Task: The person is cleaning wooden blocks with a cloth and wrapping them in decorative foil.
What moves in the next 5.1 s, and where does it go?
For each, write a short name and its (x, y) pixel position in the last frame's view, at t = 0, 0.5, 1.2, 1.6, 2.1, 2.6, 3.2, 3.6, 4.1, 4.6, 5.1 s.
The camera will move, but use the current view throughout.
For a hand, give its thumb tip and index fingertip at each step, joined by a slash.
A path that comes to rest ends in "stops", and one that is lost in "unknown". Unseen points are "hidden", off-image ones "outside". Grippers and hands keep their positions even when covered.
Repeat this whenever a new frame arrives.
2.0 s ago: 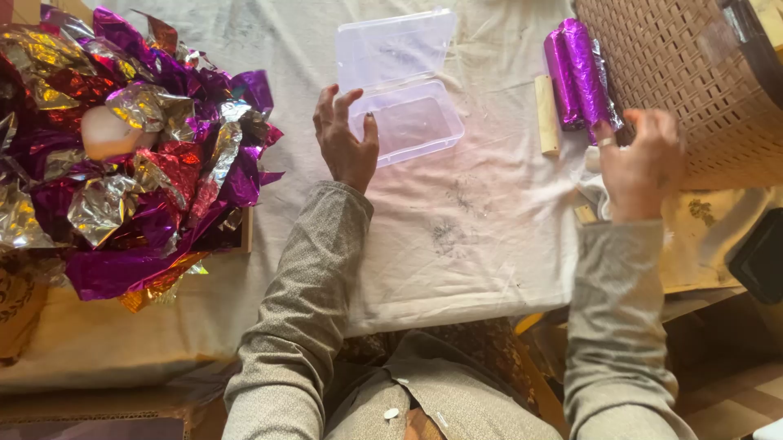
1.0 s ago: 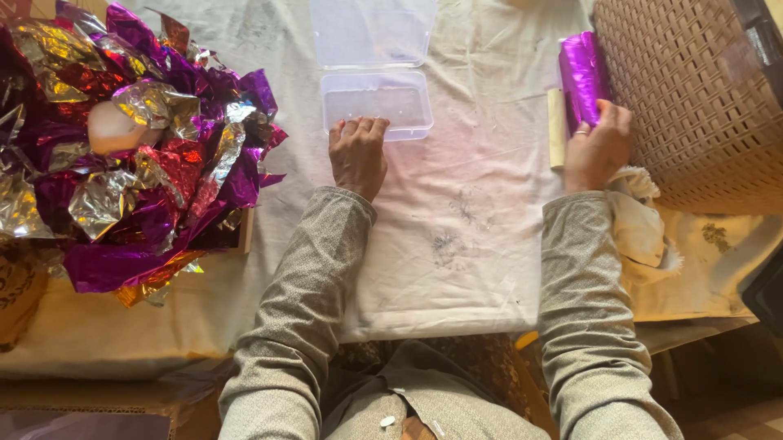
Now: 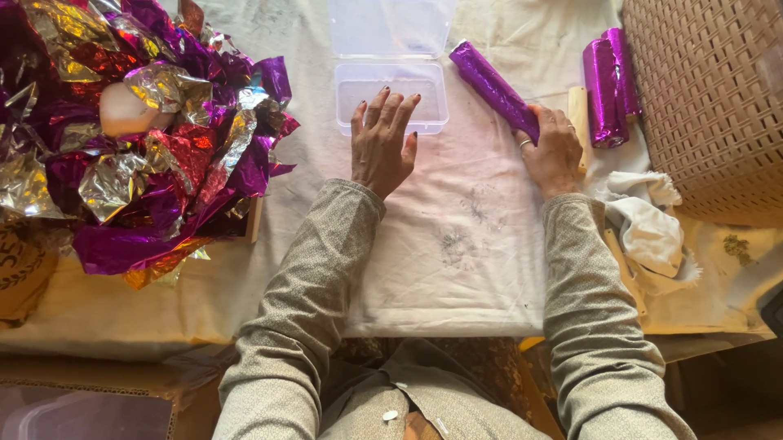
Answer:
clear plastic hinged box: (390, 78) (390, 78) (390, 78) (390, 78) (456, 110) (463, 109) (475, 115) (476, 113) (472, 111) (471, 109) (464, 107)
purple foil-wrapped block: (495, 92) (477, 122) (452, 137) (476, 110) (460, 141) (460, 141) (470, 150) (474, 144) (465, 146) (462, 142) (461, 138)
left hand: (411, 135)/(415, 94) (425, 131)/(376, 68) (412, 120)/(410, 120) (356, 115)/(325, 87) (396, 122)/(397, 104) (416, 136)/(405, 106) (435, 162)/(428, 120) (438, 158)/(423, 117) (438, 159)/(422, 118) (437, 165)/(421, 116) (438, 162)/(414, 106)
right hand: (521, 131)/(532, 105) (526, 140)/(509, 134) (489, 154)/(489, 126) (521, 129)/(524, 107) (494, 143)/(493, 125) (491, 139)/(491, 126) (507, 151)/(510, 138) (510, 148)/(513, 134) (501, 146)/(502, 141) stops

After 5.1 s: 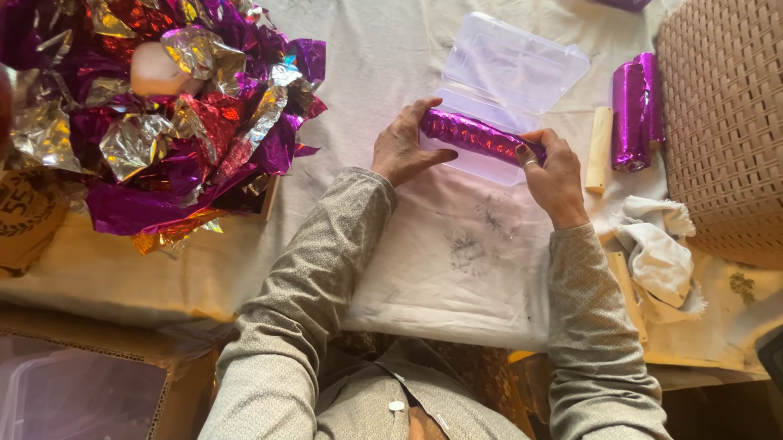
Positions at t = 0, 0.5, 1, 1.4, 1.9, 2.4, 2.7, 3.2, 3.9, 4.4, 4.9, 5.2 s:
left hand: (455, 159)/(438, 99) (452, 139)/(438, 102) (439, 131)/(439, 111) (430, 142)/(437, 101) (426, 140)/(434, 97) (432, 133)/(433, 99) (423, 139)/(430, 94) (436, 136)/(430, 114) (427, 146)/(430, 100) (426, 145)/(434, 103) (427, 144)/(437, 118) (434, 146)/(439, 115)
right hand: (520, 146)/(524, 141) (529, 137)/(525, 139) (523, 138)/(520, 144) (526, 142)/(525, 137) (523, 132)/(520, 136) (532, 131)/(525, 133) (537, 128)/(532, 126) (522, 133)/(518, 132) (520, 157)/(528, 137) (520, 161)/(525, 142) (507, 148)/(507, 142) (505, 142)/(505, 140)

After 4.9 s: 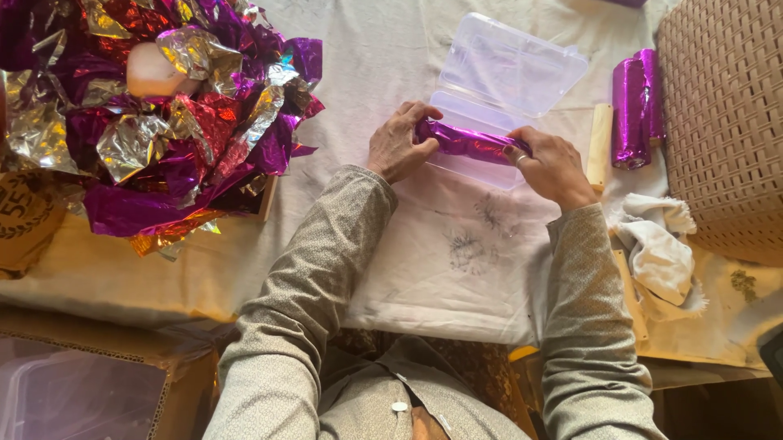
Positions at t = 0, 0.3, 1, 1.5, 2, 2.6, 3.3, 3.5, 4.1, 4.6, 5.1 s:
clear plastic hinged box: (491, 106) (488, 108) (459, 96) (459, 95) (461, 92) (460, 91) (456, 90) (454, 89) (450, 87) (455, 90) (454, 92)
purple foil-wrapped block: (473, 142) (468, 143) (440, 127) (437, 136) (455, 137) (451, 134) (460, 130) (457, 131) (455, 130) stops
left hand: (427, 144)/(437, 118) (434, 146)/(439, 115) (413, 116)/(412, 95) (413, 120)/(411, 98) (411, 123)/(401, 77) (410, 107)/(394, 75) (415, 107)/(388, 71) (408, 96)/(379, 78) (413, 109)/(394, 72) (409, 110)/(396, 72) (412, 111)/(399, 70)
right hand: (507, 148)/(507, 141) (505, 142)/(505, 139) (469, 138)/(475, 116) (481, 139)/(473, 124) (510, 136)/(504, 124) (502, 141)/(507, 124) (509, 136)/(513, 115) (506, 132)/(509, 113) (515, 129)/(516, 121) (513, 139)/(505, 125) (498, 139)/(497, 114)

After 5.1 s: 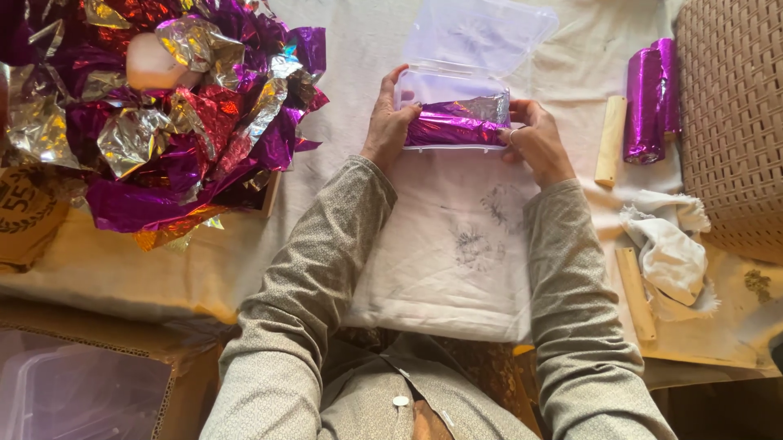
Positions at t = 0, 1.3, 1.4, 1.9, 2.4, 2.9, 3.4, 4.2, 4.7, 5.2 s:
clear plastic hinged box: (460, 86) (454, 87) (455, 89) (459, 89) (456, 86) (456, 86) (468, 101) (469, 113) (468, 107) (469, 105)
purple foil-wrapped block: (455, 125) (479, 138) (479, 138) (479, 138) (479, 138) (479, 138) (479, 138) (479, 138) (479, 138) (469, 153)
purple foil-wrapped block: (644, 105) (644, 98) (644, 98) (612, 60) (474, 117) (464, 112) (470, 124) stops
left hand: (417, 105)/(405, 63) (413, 92)/(392, 58) (415, 94)/(393, 58) (427, 93)/(409, 66) (442, 108)/(431, 78) (423, 95)/(419, 90) (413, 97)/(400, 67) (422, 110)/(410, 77) (414, 92)/(403, 67) (414, 96)/(418, 82)
right hand: (504, 134)/(503, 108) (633, 133)/(656, 132) (641, 128)/(658, 132) (636, 107)/(634, 100) (531, 129)/(530, 112) (519, 115)/(517, 103) (522, 115)/(516, 109) (505, 115)/(517, 99) (575, 96)/(571, 93) (423, 149)/(438, 109)

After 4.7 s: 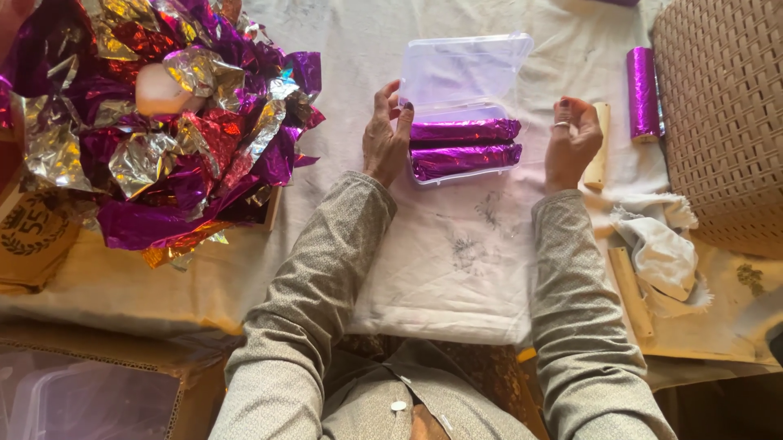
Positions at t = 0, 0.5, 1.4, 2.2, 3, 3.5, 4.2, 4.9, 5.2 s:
purple foil-wrapped block: (464, 160) (462, 162) (467, 176) stops
purple foil-wrapped block: (464, 132) (461, 131) (466, 155) stops
purple foil-wrapped block: (642, 94) (642, 94) (642, 94) (644, 93) (631, 116) (636, 91) (496, 148) (484, 126) (478, 124)
left hand: (407, 104)/(396, 80) (408, 108)/(411, 94) (410, 107)/(402, 83) (424, 115)/(397, 68) (406, 112)/(386, 73) (407, 111)/(410, 86) (459, 151)/(457, 125) (448, 133)/(437, 112) (442, 130)/(432, 113)
right hand: (564, 102)/(561, 99) (418, 158)/(431, 120) (476, 123)/(486, 112) (634, 127)/(657, 112) (619, 142)/(645, 139) (655, 131)/(646, 126) (554, 146)/(530, 138) (516, 144)/(525, 114) (515, 135)/(525, 109)

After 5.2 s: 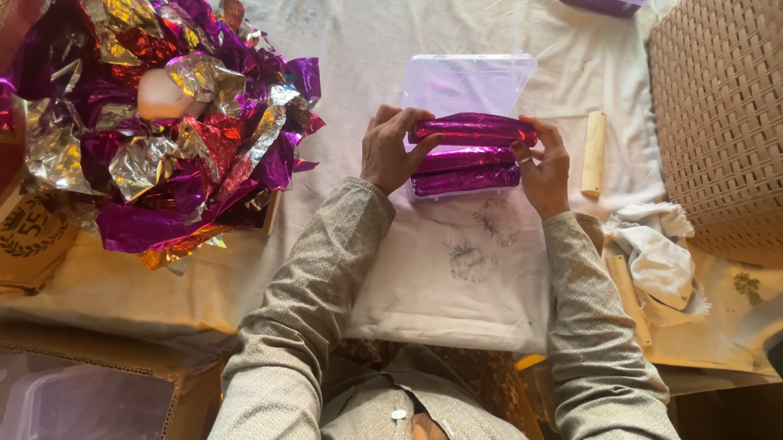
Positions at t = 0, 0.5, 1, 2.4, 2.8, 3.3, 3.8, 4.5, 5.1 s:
clear plastic hinged box: (466, 132) (466, 132) (466, 132) (461, 133) (459, 134) (460, 139) (461, 140) (460, 163) (460, 162)
purple foil-wrapped block: (473, 130) (468, 134) (465, 136) (459, 141) stops
left hand: (438, 136)/(429, 118) (434, 144)/(426, 133) (431, 143)/(424, 141) (403, 110)/(412, 110) (404, 109)/(411, 108) (400, 104)/(419, 113) (398, 101)/(420, 107) (426, 150)/(435, 118) (392, 146)/(406, 120)
right hand: (512, 141)/(522, 115) (505, 141)/(513, 118) (504, 141)/(504, 119) (500, 143)/(501, 125) (494, 148)/(496, 136) (501, 144)/(507, 136) (502, 139)/(511, 132) (509, 148)/(510, 125) (524, 149)/(526, 131)

